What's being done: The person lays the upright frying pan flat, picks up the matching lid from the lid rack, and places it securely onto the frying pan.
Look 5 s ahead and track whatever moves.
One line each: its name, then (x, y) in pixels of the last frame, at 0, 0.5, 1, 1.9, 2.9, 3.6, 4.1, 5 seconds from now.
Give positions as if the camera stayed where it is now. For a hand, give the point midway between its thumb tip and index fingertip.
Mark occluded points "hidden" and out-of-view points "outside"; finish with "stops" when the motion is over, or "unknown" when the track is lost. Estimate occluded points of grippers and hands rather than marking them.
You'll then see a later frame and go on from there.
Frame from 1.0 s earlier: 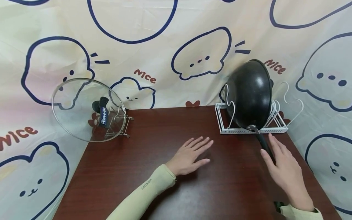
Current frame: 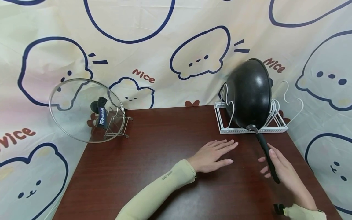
left hand: (232, 152) (240, 151) (248, 148) (259, 145) (266, 143) (264, 144) stops
right hand: (265, 147) (262, 151) (260, 152) (258, 154) (255, 158) (255, 165) stops

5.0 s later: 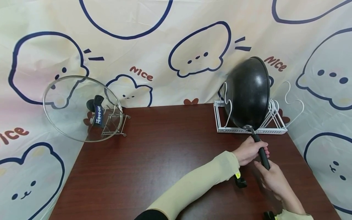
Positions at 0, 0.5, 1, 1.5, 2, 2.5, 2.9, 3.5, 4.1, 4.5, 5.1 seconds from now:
black frying pan: (248, 94) (248, 93) (248, 93) (248, 93) (249, 91) (251, 89) (251, 88) (253, 87) (252, 86) stops

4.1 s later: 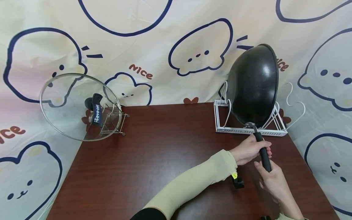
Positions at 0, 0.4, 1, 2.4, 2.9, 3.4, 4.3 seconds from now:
black frying pan: (254, 86) (255, 84) (255, 83) (255, 84) (256, 83) (257, 80) (257, 78)

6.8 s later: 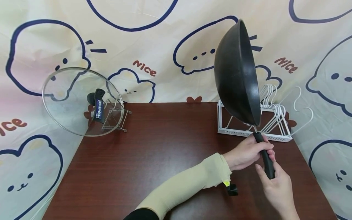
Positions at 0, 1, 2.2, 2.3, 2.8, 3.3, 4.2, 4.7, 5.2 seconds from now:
black frying pan: (238, 75) (227, 78) (210, 86) (209, 87) (205, 89) (201, 93) (196, 98) (194, 100) (189, 102)
left hand: (268, 144) (260, 145) (247, 145) (247, 145) (243, 144) (240, 144) (235, 144) (233, 146) (229, 146)
right hand: (256, 166) (254, 166) (247, 168) (246, 167) (244, 166) (243, 167) (241, 167) (240, 168) (236, 168)

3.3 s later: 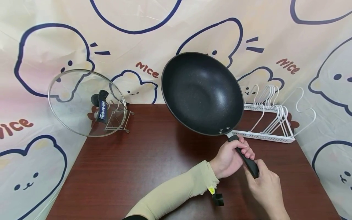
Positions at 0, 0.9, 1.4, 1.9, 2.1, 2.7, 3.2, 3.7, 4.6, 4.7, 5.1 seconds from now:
black frying pan: (202, 94) (198, 99) (196, 101) (191, 103) (190, 104) (189, 109) (189, 111) (190, 112) (193, 114) stops
left hand: (241, 145) (237, 144) (235, 146) (231, 146) (229, 146) (227, 149) stops
right hand: (245, 167) (243, 168) (242, 169) (238, 169) stops

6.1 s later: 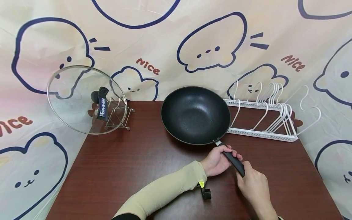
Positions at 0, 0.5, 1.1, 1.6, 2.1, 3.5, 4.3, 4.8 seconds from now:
left hand: (227, 149) (226, 149) (225, 149) (225, 149) (227, 151) (224, 156) stops

